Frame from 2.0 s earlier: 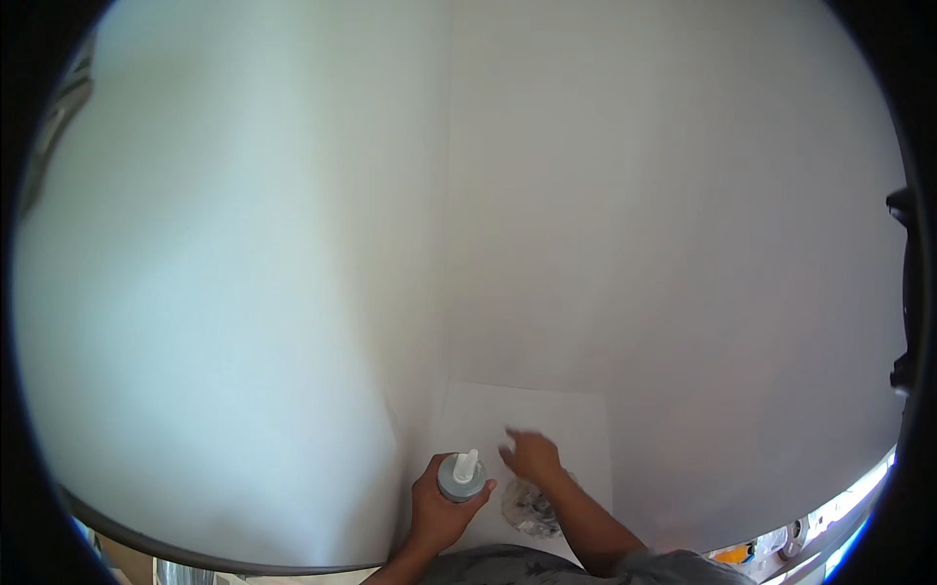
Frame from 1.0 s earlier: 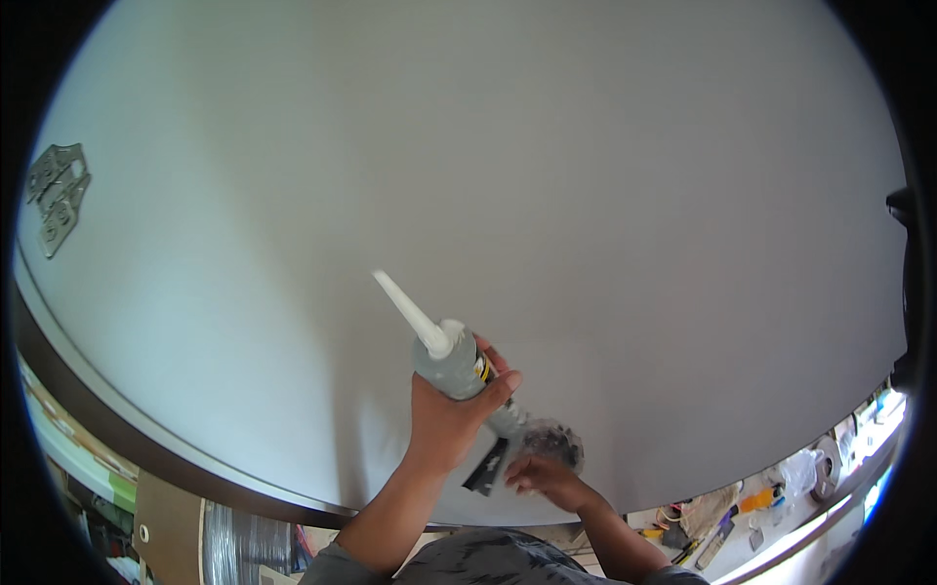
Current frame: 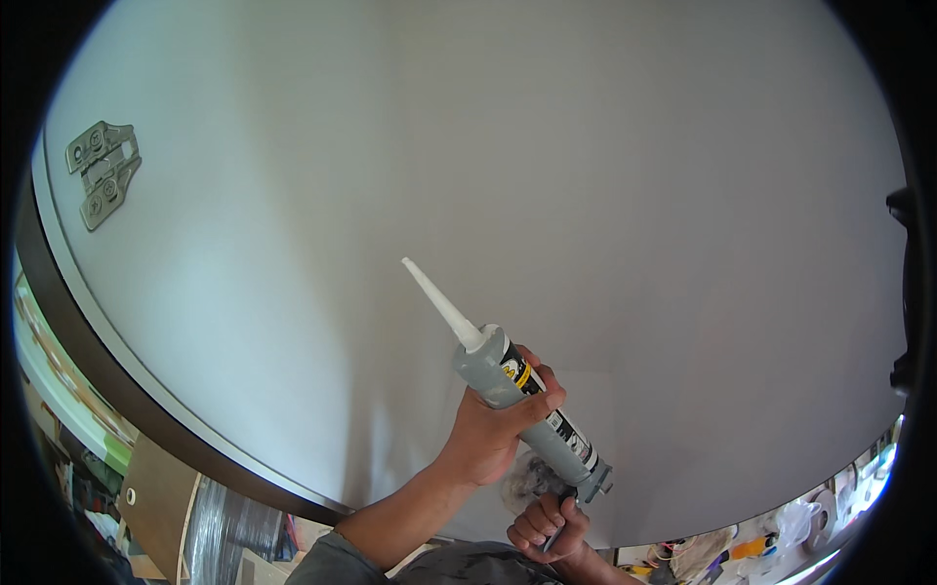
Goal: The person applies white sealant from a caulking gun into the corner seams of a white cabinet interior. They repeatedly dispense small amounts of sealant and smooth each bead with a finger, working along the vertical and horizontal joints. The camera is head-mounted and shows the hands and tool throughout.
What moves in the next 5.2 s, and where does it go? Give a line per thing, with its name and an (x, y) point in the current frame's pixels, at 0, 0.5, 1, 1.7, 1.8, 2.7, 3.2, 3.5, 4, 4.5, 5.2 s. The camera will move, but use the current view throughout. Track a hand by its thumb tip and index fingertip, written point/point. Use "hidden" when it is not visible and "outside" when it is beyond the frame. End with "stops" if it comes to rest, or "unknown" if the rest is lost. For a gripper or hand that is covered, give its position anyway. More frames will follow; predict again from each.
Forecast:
grey caulking gun with white nozzle: (521, 398) (522, 402) (480, 446) (460, 414) (459, 410) (454, 448) (451, 445) (454, 447) (461, 452) stops
left hand: (554, 400)/(533, 362) (566, 409)/(538, 374) (516, 454)/(485, 428) (484, 421)/(460, 402) (485, 414)/(461, 396) (489, 451)/(467, 424) (486, 450)/(465, 423) (488, 451)/(466, 426) (493, 455)/(474, 434) stops
right hand: (576, 498)/(559, 525) (522, 528)/(519, 540) (500, 425)/(504, 374) (510, 369)/(495, 337) (530, 330)/(510, 311) (497, 316)/(490, 306) (486, 320)/(483, 310) (487, 312)/(485, 305) (488, 304)/(487, 295) (506, 338)/(498, 329) (498, 326)/(494, 322)

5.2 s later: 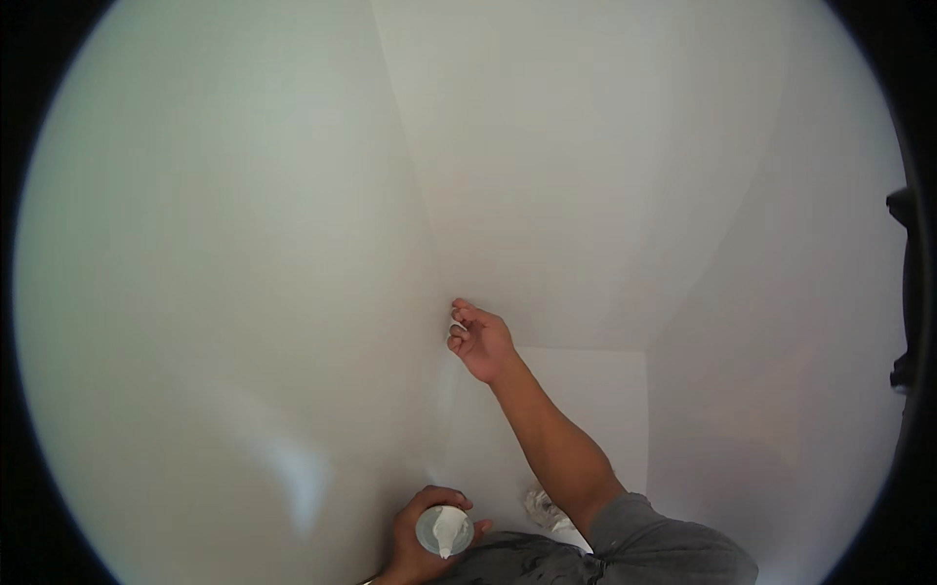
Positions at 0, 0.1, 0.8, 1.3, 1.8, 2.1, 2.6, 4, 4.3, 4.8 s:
grey caulking gun with white nozzle: (445, 529) (447, 529) (461, 518) (469, 514) (459, 526) (455, 527) (448, 514) (477, 480) (501, 460) (505, 465)
left hand: (488, 526)/(458, 499) (487, 526)/(461, 499) (495, 521)/(471, 498) (497, 517)/(476, 495) (492, 525)/(470, 495) (492, 524)/(469, 496) (490, 513)/(464, 489) (523, 493)/(499, 460) (537, 502)/(514, 463) (538, 508)/(517, 472)
right hand: (463, 311)/(457, 304) (459, 309)/(457, 304) (451, 253)/(449, 252) (480, 333)/(476, 290) (484, 295)/(457, 240) (494, 331)/(466, 284) (491, 364)/(477, 335) (522, 524)/(504, 505) (557, 534)/(539, 542) (555, 525)/(543, 541)

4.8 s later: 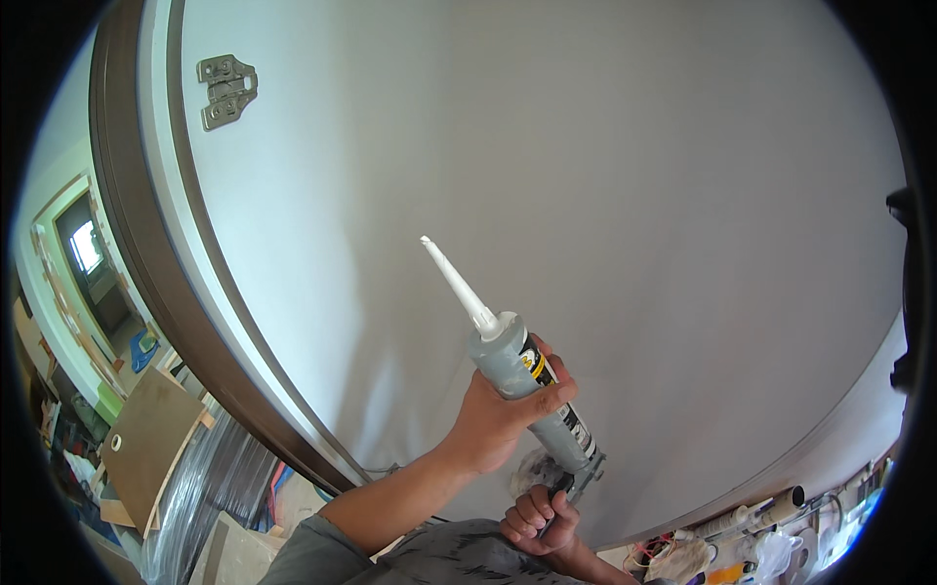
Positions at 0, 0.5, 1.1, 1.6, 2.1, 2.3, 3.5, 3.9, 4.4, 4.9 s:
grey caulking gun with white nozzle: (527, 382) (493, 430) (472, 489) (456, 471) (431, 494) (425, 495) (431, 497) (429, 499) stops
left hand: (566, 394)/(546, 351) (531, 453)/(511, 427) (498, 514)/(482, 481) (490, 491)/(469, 466) (471, 511)/(452, 478) (467, 512)/(448, 480) (474, 512)/(459, 481) stops
right hand: (566, 491)/(551, 516) (556, 492)/(566, 479) (482, 478)/(484, 458) (535, 390)/(521, 371) (489, 351)/(484, 341) (487, 351)/(483, 343) (480, 331)/(481, 327) (482, 321)/(479, 314) (482, 353)/(477, 343) (476, 352)/(474, 342)

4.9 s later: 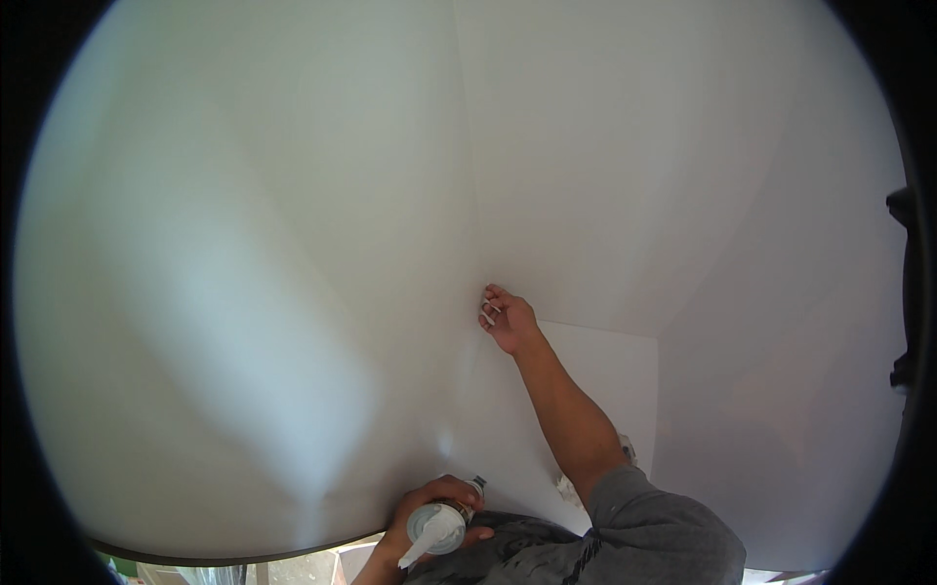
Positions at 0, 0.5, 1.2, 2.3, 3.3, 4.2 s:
grey caulking gun with white nozzle: (438, 526) (442, 528) (445, 529) (450, 508) (493, 470) (546, 456)
left hand: (492, 536)/(473, 501) (492, 538)/(474, 503) (492, 537)/(477, 505) (493, 522)/(474, 492) (544, 498)/(517, 465) (584, 518)/(569, 457)
right hand: (491, 299)/(488, 286) (486, 289)/(486, 281) (497, 303)/(491, 301) (531, 318)/(524, 304) (569, 474)/(578, 468) (564, 553)/(552, 562)

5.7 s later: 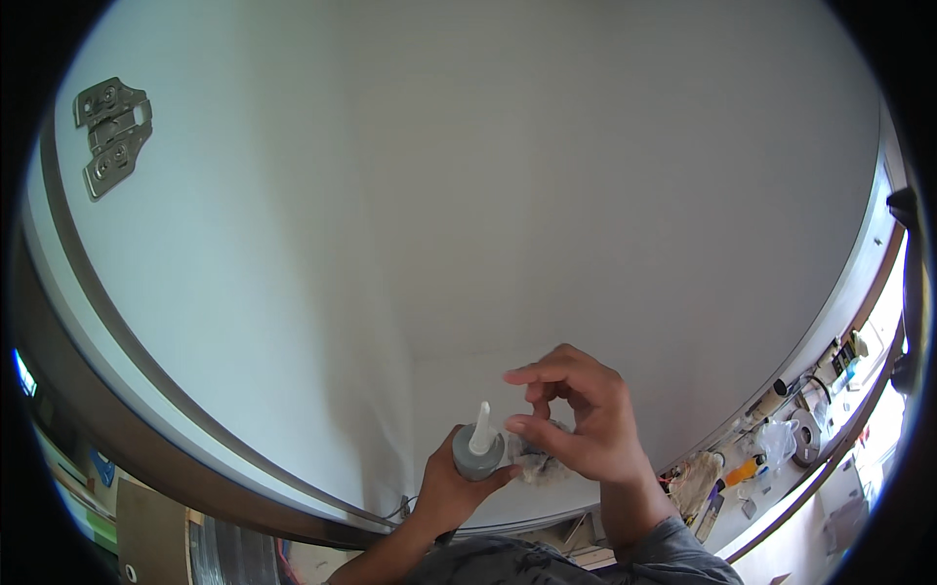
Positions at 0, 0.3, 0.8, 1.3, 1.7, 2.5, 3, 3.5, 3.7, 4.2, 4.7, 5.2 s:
grey caulking gun with white nozzle: (479, 450) (471, 455) (450, 443) (428, 479) (441, 508) (455, 503) stops
left hand: (519, 469)/(489, 442) (510, 472)/(480, 448) (487, 456)/(456, 435) (473, 480)/(443, 461) (489, 506)/(453, 480) (503, 500)/(469, 474) (500, 502)/(468, 478) stops
right hand: (515, 423)/(515, 389) (493, 417)/(486, 396) (497, 398)/(481, 380) (452, 362)/(441, 358) (444, 366)/(435, 364) (438, 369)/(430, 366) (440, 369)/(432, 363) (434, 358)/(427, 352) (435, 356)/(426, 347) (439, 374)/(431, 371) (435, 371)/(429, 369) (428, 353)/(429, 355)

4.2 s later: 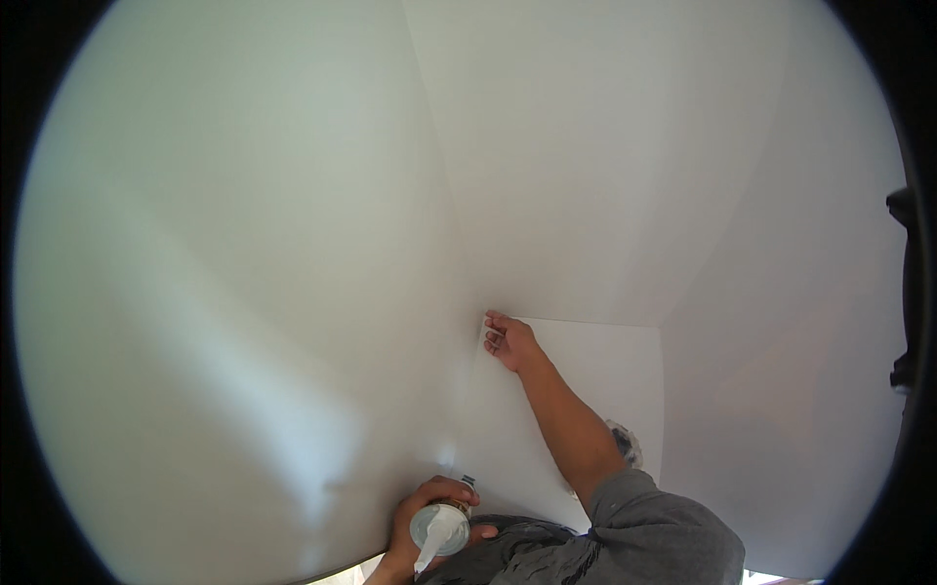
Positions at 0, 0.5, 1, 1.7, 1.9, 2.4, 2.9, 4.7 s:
grey caulking gun with white nozzle: (441, 526) (445, 528) (449, 527) (460, 495) (454, 496) (460, 490) (556, 476) (535, 514)
left hand: (495, 534)/(464, 497) (498, 534)/(467, 498) (500, 533)/(473, 499) (503, 515)/(471, 481) (497, 515)/(470, 484) (513, 517)/(487, 482) (617, 567)/(599, 495) (581, 549)/(557, 504)
right hand: (494, 320)/(486, 313) (490, 315)/(483, 310) (483, 295)/(484, 298) (548, 364)/(554, 341) (590, 475)/(604, 455) (584, 471)/(592, 472) (608, 553)/(570, 559) (614, 570)/(640, 547)

